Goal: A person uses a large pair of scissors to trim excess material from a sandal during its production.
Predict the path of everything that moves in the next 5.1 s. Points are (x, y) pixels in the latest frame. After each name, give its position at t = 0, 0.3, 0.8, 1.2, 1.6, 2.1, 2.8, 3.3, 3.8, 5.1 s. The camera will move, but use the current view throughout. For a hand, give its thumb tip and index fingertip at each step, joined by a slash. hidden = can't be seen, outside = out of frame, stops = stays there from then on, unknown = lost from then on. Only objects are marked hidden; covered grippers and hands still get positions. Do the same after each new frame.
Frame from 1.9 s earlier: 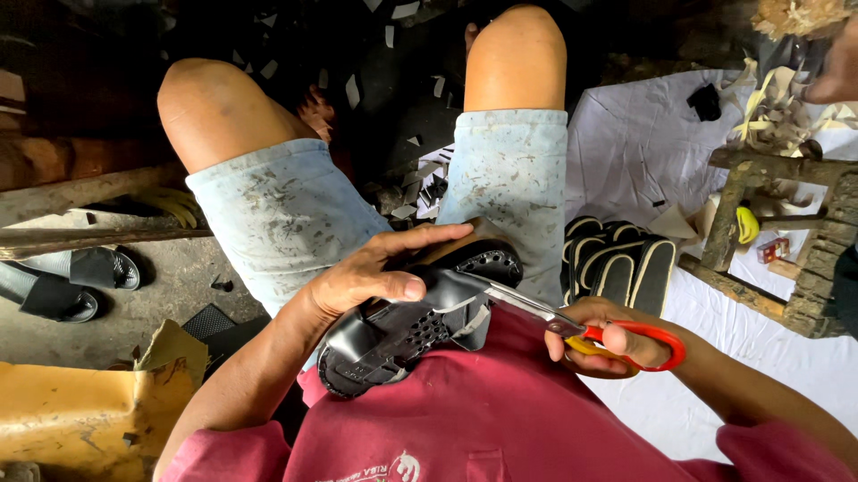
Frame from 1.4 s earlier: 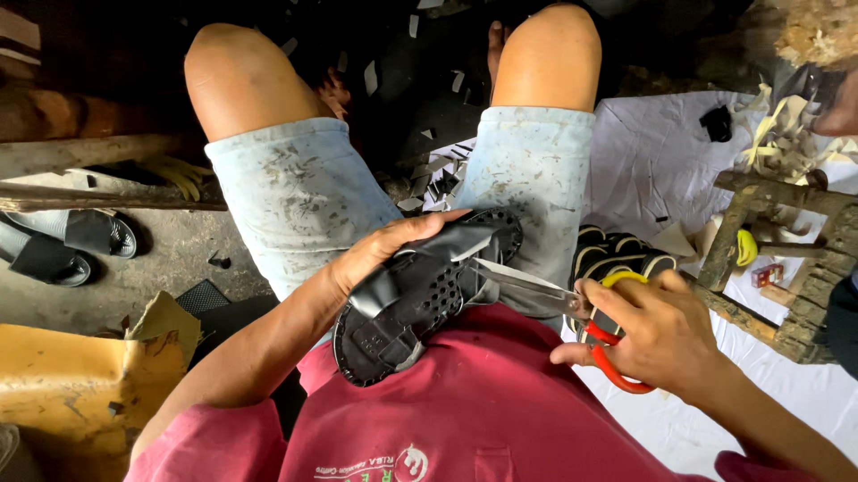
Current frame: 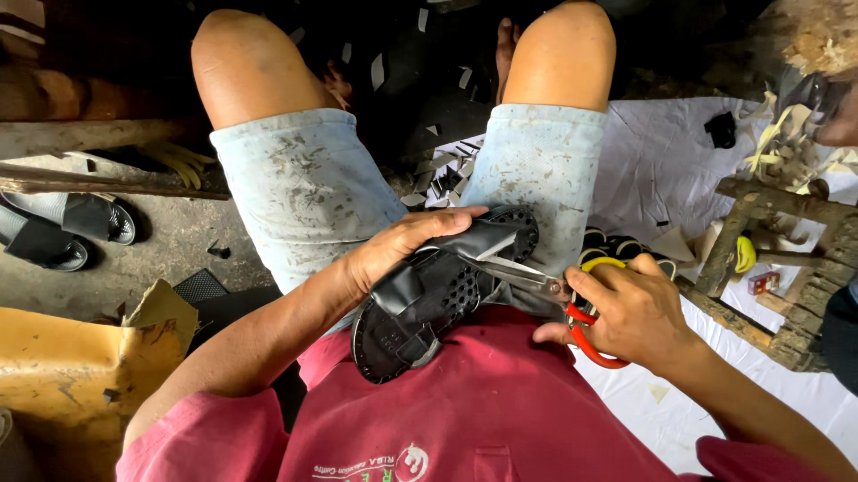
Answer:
large scissors with red and yellow handles: (558, 289) (556, 287) (607, 299) (543, 278) (536, 283) (531, 271) (548, 270) (517, 208) (591, 284) (585, 300)
black sandal with several straps on a wooden last: (445, 295) (445, 296) (436, 285) (466, 274) (461, 259) (469, 256) (460, 250) (444, 230) (446, 235) (432, 239)
left hand: (467, 217)/(486, 208) (472, 217)/(489, 208) (487, 228)/(504, 207) (495, 320)/(506, 275) (468, 293)/(487, 278) (488, 229)/(487, 226) (481, 239)/(484, 233) (481, 260)/(492, 246) (479, 268)/(493, 262) (466, 273)/(483, 272)
right hand: (534, 331)/(572, 274) (531, 329)/(570, 273) (565, 328)/(595, 272) (511, 296)/(533, 243) (505, 297)/(529, 255) (506, 292)/(527, 254) (513, 296)/(540, 253) (490, 237)/(521, 199) (563, 317)/(575, 273) (623, 312)/(581, 334)

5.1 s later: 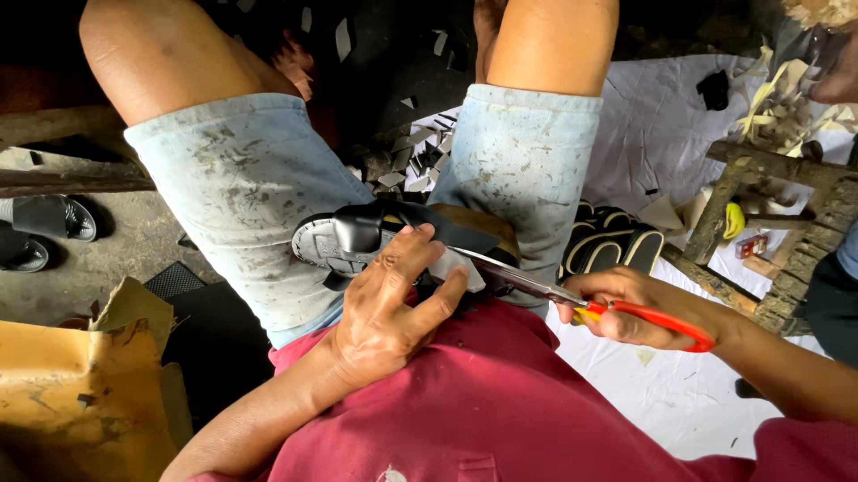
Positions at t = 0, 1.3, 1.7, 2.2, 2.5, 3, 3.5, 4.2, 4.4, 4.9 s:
large scissors with red and yellow handles: (574, 300) (564, 292) (555, 290) (558, 290) (561, 287) (557, 258) (567, 224) stops
black sandal with several straps on a wooden last: (405, 244) (401, 252) (401, 250) (400, 251) (398, 248) (438, 253) (458, 222) (434, 254) stops
pointed grey strap offcut: hidden (445, 271) (444, 270) (440, 278) (413, 287) hidden hidden hidden hidden hidden
left hand: (443, 280)/(462, 277) (443, 291)/(454, 277) (441, 292)/(457, 282) (434, 301)/(450, 294) (417, 301)/(428, 295) (441, 251)/(466, 206) (450, 259)/(493, 127) (430, 200)/(427, 212) (467, 178)/(470, 218) (456, 181)/(468, 205)
right hand: (614, 319)/(570, 332) (595, 317)/(564, 318) (580, 313)/(554, 317) (579, 313)/(560, 318) (575, 318)/(555, 311) (557, 290)/(522, 266) (579, 243)/(535, 234) (565, 240)/(534, 232) (568, 238)/(535, 232) (571, 235)/(537, 230)

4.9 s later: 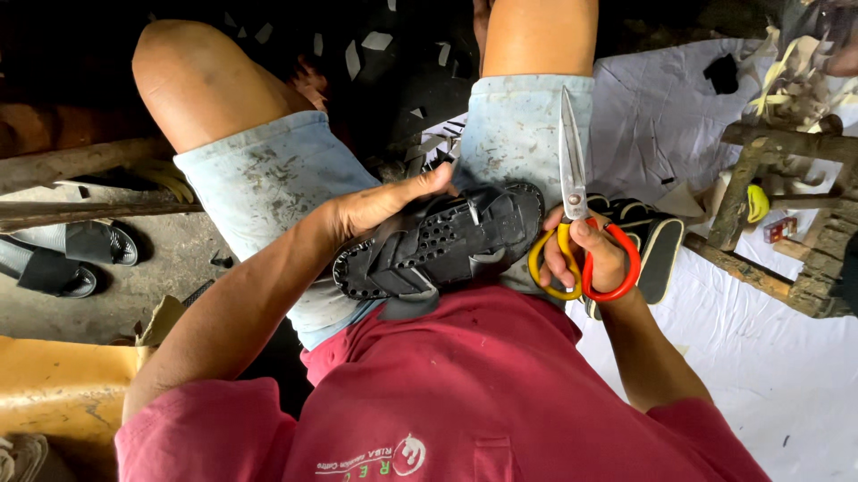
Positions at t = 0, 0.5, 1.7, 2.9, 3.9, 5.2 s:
large scissors with red and yellow handles: (575, 208) (576, 203) (547, 301) (507, 300) (515, 299) (523, 256)
black sandal with several straps on a wooden last: (438, 244) (423, 149) (424, 196) (439, 209) (433, 222) (436, 178)
left hand: (457, 173)/(473, 199) (371, 99)/(447, 103) (373, 126)/(439, 93) (360, 159)/(428, 93) (362, 183)/(436, 97) (382, 126)/(399, 103)
right hand: (576, 221)/(543, 220) (578, 219)/(543, 219) (633, 340)/(518, 326) (572, 291)/(497, 344) (565, 295)/(514, 335) (494, 302)/(534, 239)

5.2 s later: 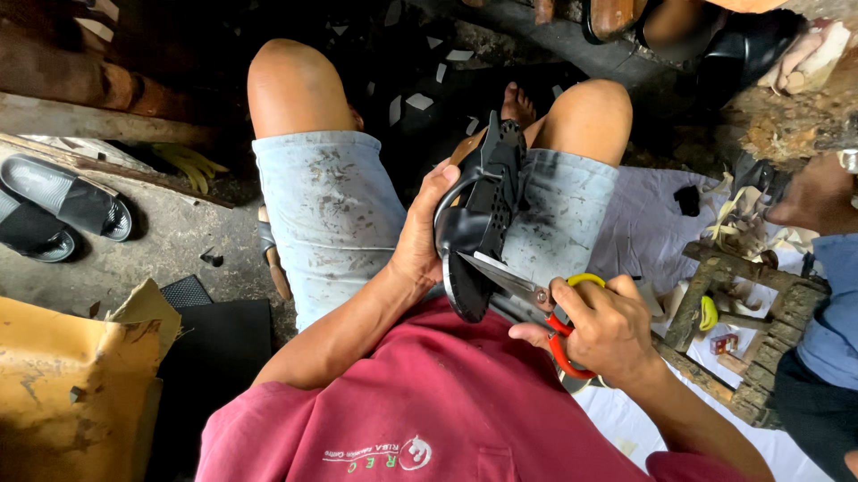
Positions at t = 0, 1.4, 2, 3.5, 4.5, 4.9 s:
large scissors with red and yellow handles: (543, 299) (577, 267) (576, 264) (593, 284) (603, 323) (597, 316)
black sandal with several straps on a wooden last: (480, 221) (482, 264) (466, 263) (469, 243) (460, 250) (461, 247)
left hand: (454, 168)/(460, 156) (539, 314)/(529, 266) (524, 322)/(521, 311) (504, 289)/(511, 283) (494, 283)/(503, 276) (496, 285)/(506, 281)
right hand: (511, 334)/(554, 286) (550, 286)/(550, 274) (549, 279)/(546, 268) (561, 280)/(580, 248) (597, 388)/(613, 307) (588, 376)/(610, 303)

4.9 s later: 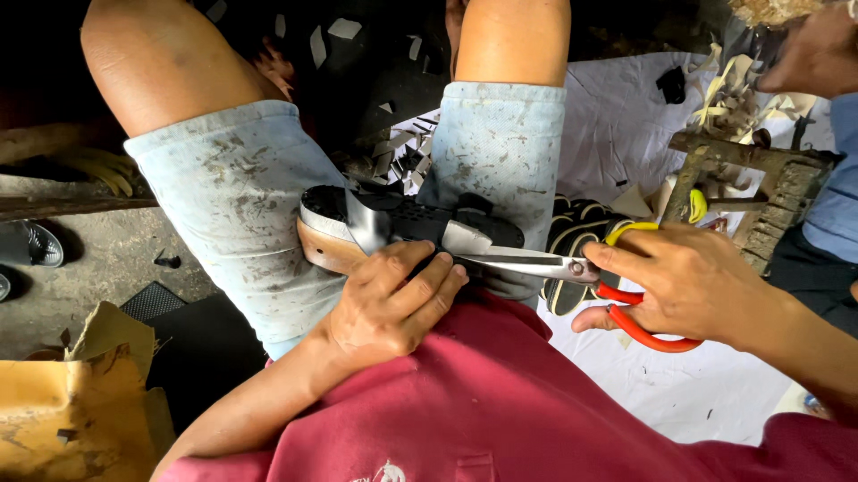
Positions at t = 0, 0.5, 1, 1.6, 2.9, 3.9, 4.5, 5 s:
large scissors with red and yellow handles: (581, 269) (581, 281) (580, 284) (570, 285) (584, 194) outside outside (572, 150)
black sandal with several straps on a wooden last: (409, 230) (414, 237) (414, 239) (416, 244) (345, 305) (219, 284) stops
black cross-strap sandal on a wooden last: hidden hidden hidden hidden (225, 233) (225, 233) (223, 260) (185, 323)
left hand: (455, 274)/(465, 268) (473, 241)/(480, 224) (475, 242)/(472, 231) (474, 234)/(462, 224) (298, 338)/(329, 243) (221, 240)/(189, 236) (230, 262)/(202, 254) (103, 353)/(176, 287)
right hand: (576, 337)/(594, 253) (579, 340)/(604, 270) (586, 348)/(602, 275) (577, 349)/(586, 282) (555, 193)/(596, 168) (445, 115)/(432, 50) (440, 101)/(418, 1) (544, 148)/(578, 121)

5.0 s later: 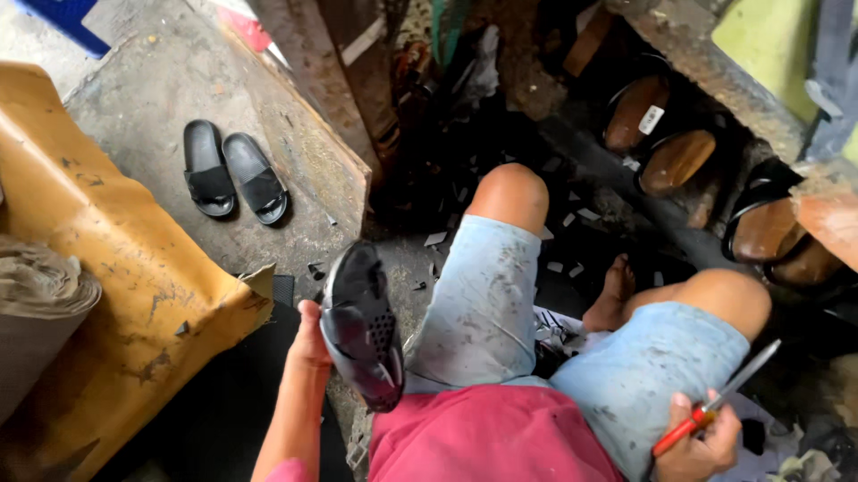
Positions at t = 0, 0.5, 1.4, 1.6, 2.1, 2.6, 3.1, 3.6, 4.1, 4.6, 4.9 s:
large scissors with red and yellow handles: (705, 411) (730, 466) (660, 474) (655, 468) outside outside (700, 468) (698, 458) outside outside outside
black cross-strap sandal on a wooden last: (362, 325) (634, 399) (680, 398) (678, 397) (717, 435) (695, 429) (655, 399) (648, 397) (645, 365) (675, 385) (662, 379)
left hand: (305, 303)/(370, 300) (643, 337)/(644, 364) (691, 360)/(684, 365) (689, 366)/(682, 364) (709, 390)/(704, 378) (694, 400)/(691, 370) (657, 346)/(672, 349) (654, 340)/(671, 346) (622, 312)/(653, 327) (638, 344)/(657, 334) (620, 336)/(648, 327)
right hand: (684, 396)/(717, 394) (716, 459)/(718, 447) outside (713, 480)/(620, 466) outside outside outside/(709, 448) (664, 477)/(714, 450) outside outside outside

